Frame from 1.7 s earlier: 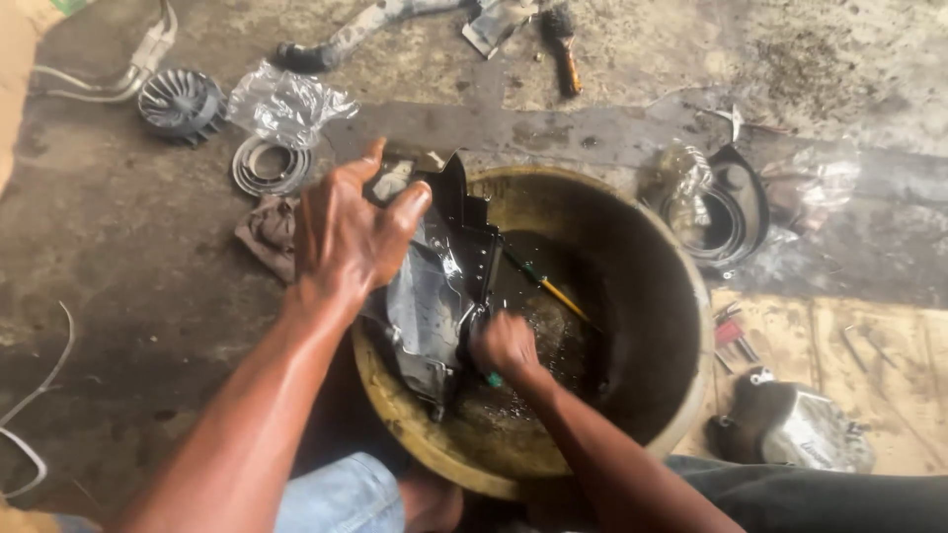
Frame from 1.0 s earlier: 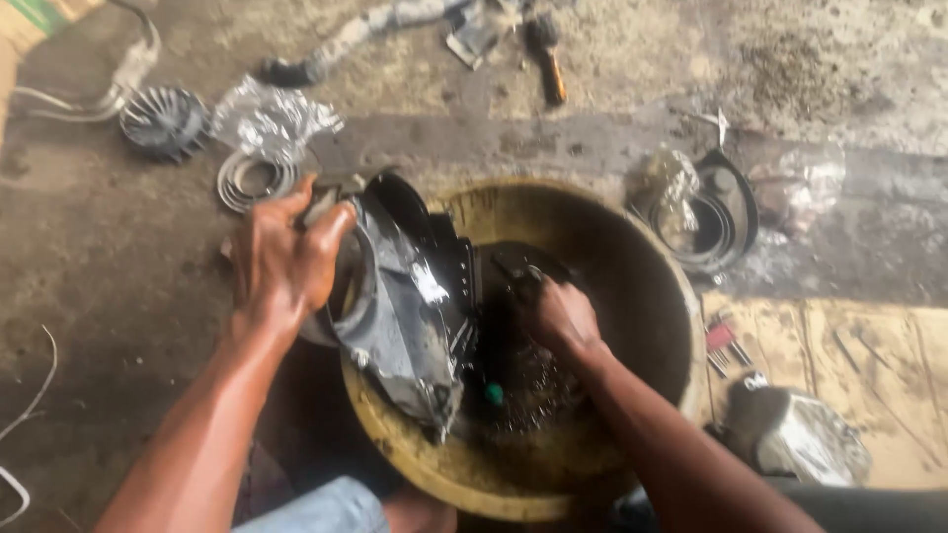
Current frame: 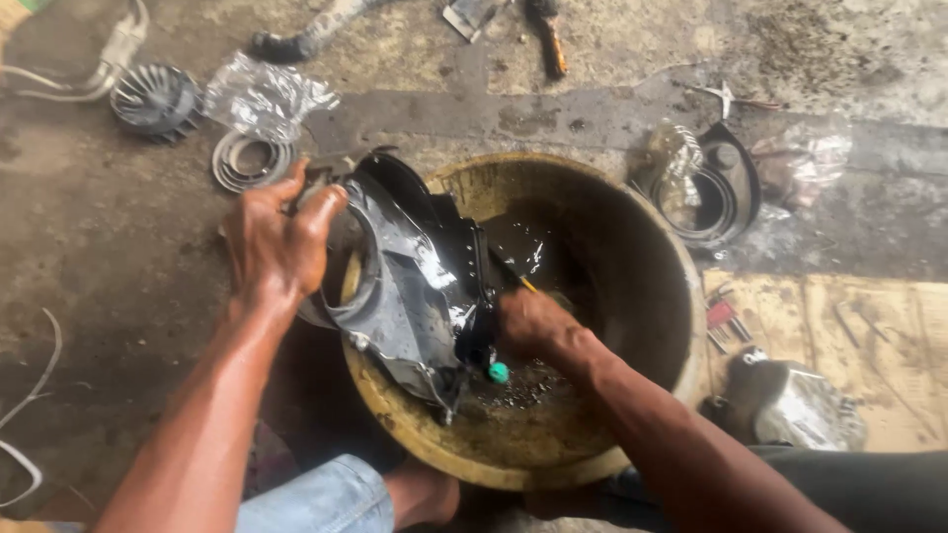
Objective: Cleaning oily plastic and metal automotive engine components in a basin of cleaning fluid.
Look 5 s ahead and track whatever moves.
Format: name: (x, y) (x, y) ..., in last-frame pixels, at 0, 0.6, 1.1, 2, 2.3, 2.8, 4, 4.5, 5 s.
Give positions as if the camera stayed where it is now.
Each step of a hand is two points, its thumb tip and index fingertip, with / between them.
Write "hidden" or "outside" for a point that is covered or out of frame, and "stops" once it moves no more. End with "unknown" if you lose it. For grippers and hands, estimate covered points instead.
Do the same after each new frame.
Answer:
black plastic engine fan cover: (410, 277) (400, 280) (412, 277) (409, 269) (416, 258) (420, 266) (430, 291) (439, 305) (426, 273)
small dark scrubbing rag: (489, 323) (464, 401) (472, 373) (497, 244) (491, 300) (512, 282) hidden hidden (454, 263)
left hand: (336, 197)/(299, 169) (333, 197)/(296, 172) (351, 203)/(312, 183) (335, 195)/(290, 158) (327, 197)/(306, 172) (334, 207)/(317, 176) (419, 198)/(359, 140) (425, 206)/(364, 135) (406, 211)/(361, 137)
right hand: (491, 337)/(504, 343) (486, 381)/(509, 378) (482, 371)/(490, 384) (505, 244)/(529, 236) (502, 308)/(518, 307) (500, 287)/(509, 285) (447, 254)/(454, 248) (432, 273)/(434, 264) (452, 277)/(443, 268)

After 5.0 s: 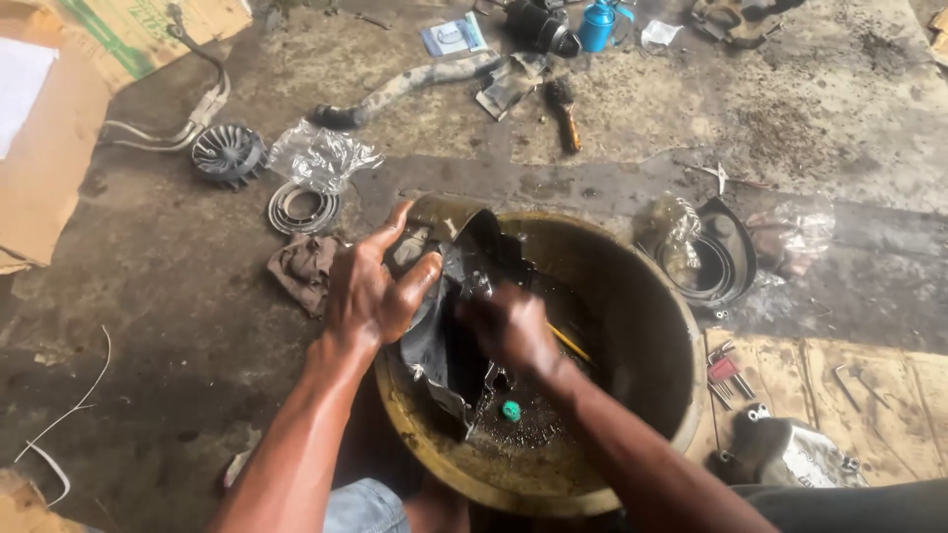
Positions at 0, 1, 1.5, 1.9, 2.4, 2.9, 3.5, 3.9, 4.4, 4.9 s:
black plastic engine fan cover: (449, 314) (477, 265) (460, 292) (453, 293) (454, 289) (449, 286) (455, 282) (456, 286) (450, 291) (444, 291)
small dark scrubbing rag: (468, 311) (531, 335) (518, 349) (536, 298) (510, 321) (496, 317) (475, 312) (479, 311) (470, 334) (461, 361)
left hand: (438, 261)/(404, 200) (410, 349)/(381, 243) (444, 334)/(368, 269) (440, 327)/(411, 287) (440, 327)/(405, 278) (441, 333)/(413, 288) (445, 336)/(411, 287) (444, 343)/(412, 295) (438, 333)/(404, 292) (438, 337)/(411, 297)
right hand: (466, 323)/(458, 315) (521, 338)/(528, 330) (518, 350)/(520, 335) (549, 290)/(551, 285) (508, 334)/(525, 320) (489, 327)/(490, 313) (474, 316)/(481, 319) (473, 339)/(477, 322) (480, 370)/(482, 362) (459, 361)/(465, 367)

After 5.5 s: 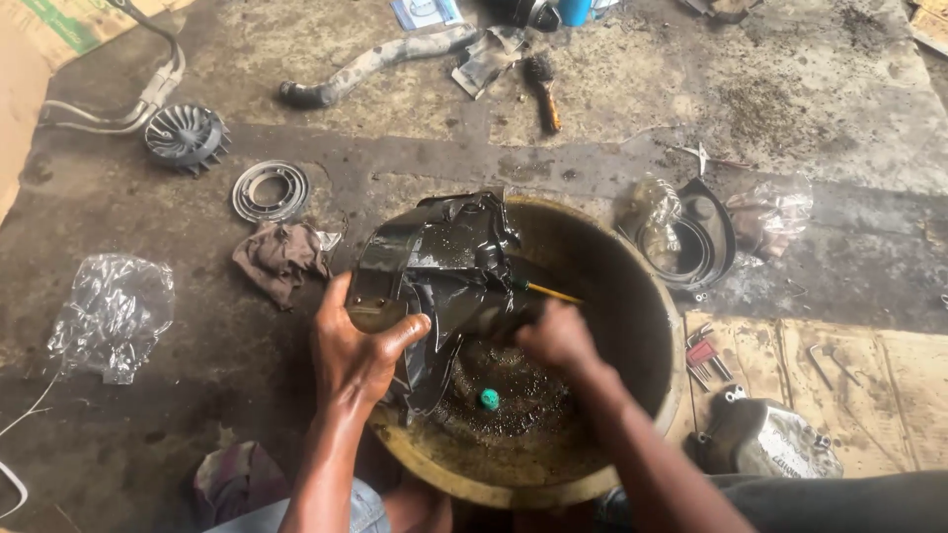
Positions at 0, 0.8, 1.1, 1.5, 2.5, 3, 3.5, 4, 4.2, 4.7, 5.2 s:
black plastic engine fan cover: (440, 278) (470, 259) (482, 258) (485, 259) (460, 287) (463, 281) (471, 266) (463, 303) (476, 273) (471, 282) (492, 261)
small dark scrubbing rag: (518, 323) (532, 285) (553, 304) (566, 303) (435, 374) (432, 374) (439, 338) (481, 239) (438, 326) (479, 276) (455, 294)
left hand: (420, 318)/(376, 278) (468, 380)/(367, 329) (427, 228)/(383, 256) (461, 168)/(442, 172) (422, 226)/(395, 228) (425, 228)/(401, 231) (431, 222)/(407, 226) (452, 226)/(428, 224) (440, 228)/(427, 223) (455, 225)/(434, 222) (455, 229)/(440, 227)
right hand: (520, 334)/(533, 323) (546, 284)/(551, 279) (559, 295)/(560, 291) (572, 298)/(572, 296) (434, 370)/(436, 360) (444, 372)/(446, 350) (456, 313)/(461, 317) (491, 240)/(501, 249) (457, 294)/(462, 296) (485, 275)/(496, 279) (472, 258)/(480, 266)

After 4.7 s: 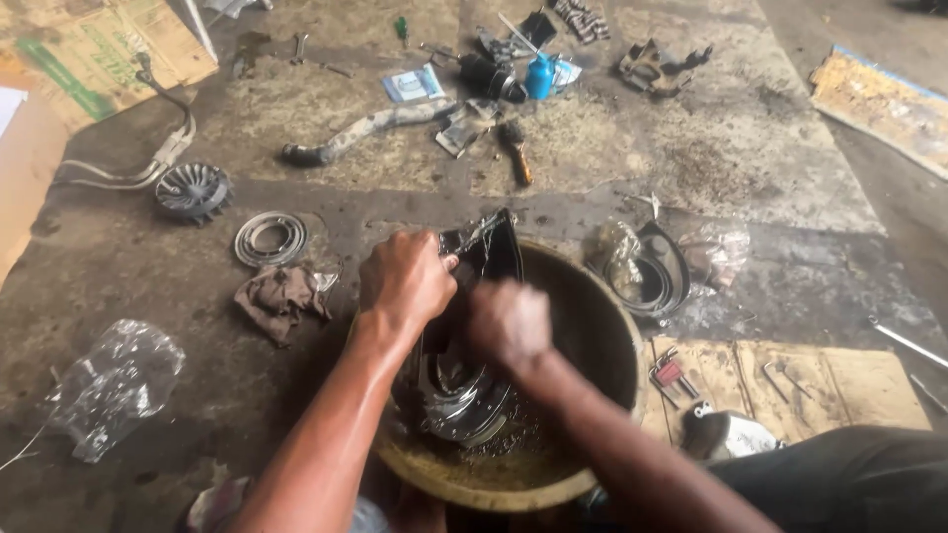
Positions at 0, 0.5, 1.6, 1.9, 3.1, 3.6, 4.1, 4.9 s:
black plastic engine fan cover: (462, 318) (480, 301) (476, 328) (475, 335) (485, 341) (484, 336) stops
small dark scrubbing rag: (467, 318) (445, 336) (428, 406) (497, 403) (430, 430) (410, 413) (440, 429) (471, 411)
left hand: (449, 269)/(431, 268) (449, 273)/(435, 272) (457, 272)/(433, 272) (452, 277)/(432, 276) (460, 303)/(445, 293) (455, 301)/(443, 282) (463, 298)/(443, 289) (461, 297)/(440, 290)
right hand: (472, 318)/(482, 321) (460, 303)/(467, 311) (440, 418)/(449, 418) (497, 423)/(505, 418) (439, 426)/(441, 416) (409, 406)/(432, 409) (458, 426)/(466, 432) (478, 416)/(480, 402)

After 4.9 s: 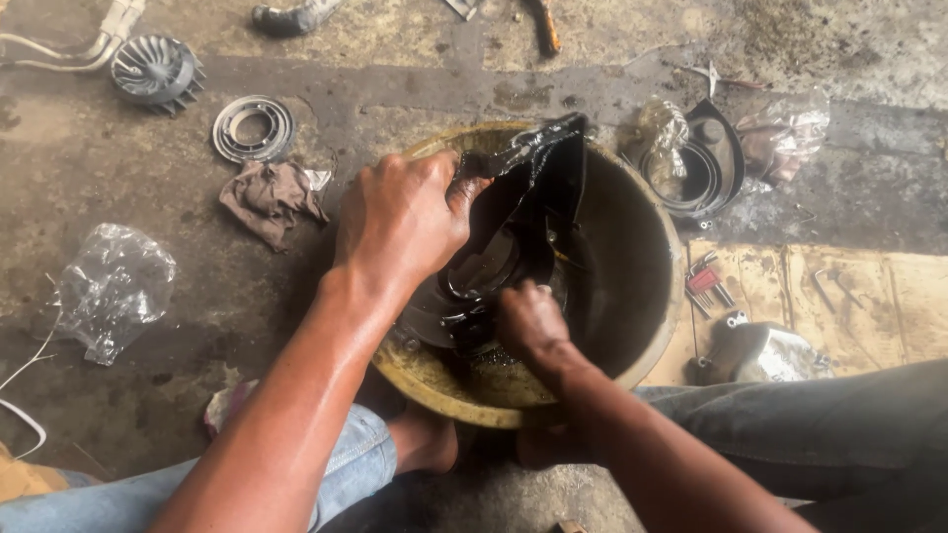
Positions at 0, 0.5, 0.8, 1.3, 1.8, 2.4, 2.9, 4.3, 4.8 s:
black plastic engine fan cover: (501, 234) (504, 238) (513, 234) (511, 237) (508, 229) (493, 220) (477, 223) (466, 216) (483, 229)
small dark scrubbing rag: (496, 311) (439, 341) (444, 333) (451, 342) (444, 335) (406, 289) (444, 355) (392, 290) (548, 281)
left hand: (478, 192)/(453, 182) (473, 189)/(443, 193) (486, 193)/(461, 188) (476, 188)/(458, 186) (474, 183)/(448, 187) (436, 174)/(423, 169) (430, 169)/(395, 179) (401, 169)/(380, 176) (461, 177)/(407, 163)
right hand: (504, 316)/(506, 302) (442, 328)/(436, 325) (435, 333)/(442, 326) (442, 339)/(426, 325) (437, 327)/(435, 319) (403, 300)/(408, 298) (445, 353)/(440, 341) (396, 296)/(409, 288) (541, 290)/(552, 290)

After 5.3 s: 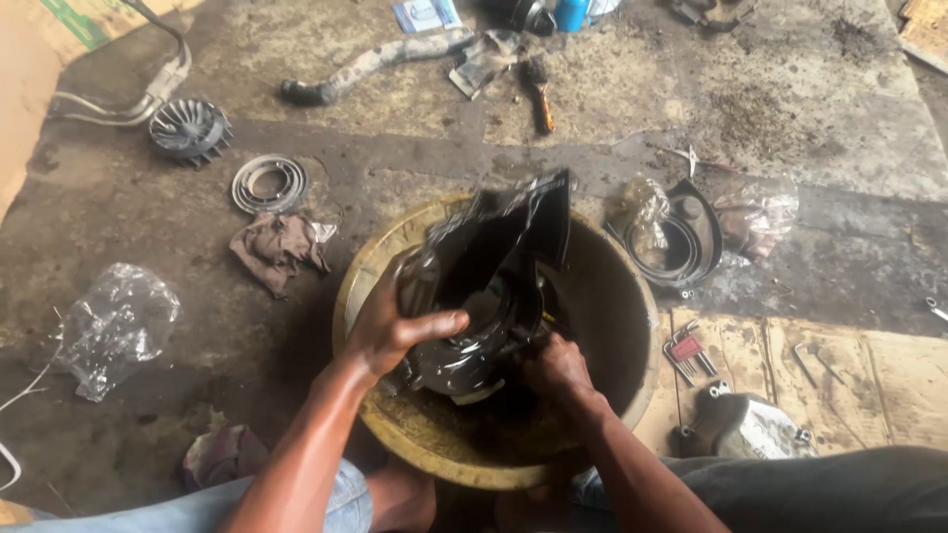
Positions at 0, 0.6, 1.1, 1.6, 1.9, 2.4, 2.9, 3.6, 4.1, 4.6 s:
black plastic engine fan cover: (481, 289) (460, 302) (470, 285) (463, 282) (463, 284) (470, 291) (471, 281) (470, 275) stops
small dark scrubbing rag: (521, 355) (527, 328) (535, 307) (429, 365) (442, 369) (445, 380) (445, 339) (438, 302) (442, 348) (455, 335)
left hand: (456, 326)/(425, 252) (488, 269)/(426, 245) (455, 313)/(422, 235) (430, 302)/(400, 248) (437, 312)/(409, 257) (442, 307)/(414, 254) (438, 303)/(406, 253) (430, 298)/(417, 266) (441, 299)/(406, 253) (435, 298)/(408, 258)
right hand: (518, 358)/(527, 349) (529, 328)/(543, 322) (540, 298)/(545, 294) (427, 362)/(429, 362) (442, 379)/(450, 376) (443, 386)/(447, 373) (452, 339)/(455, 340) (447, 324)/(451, 306) (454, 353)/(457, 348) (457, 357)/(462, 362)

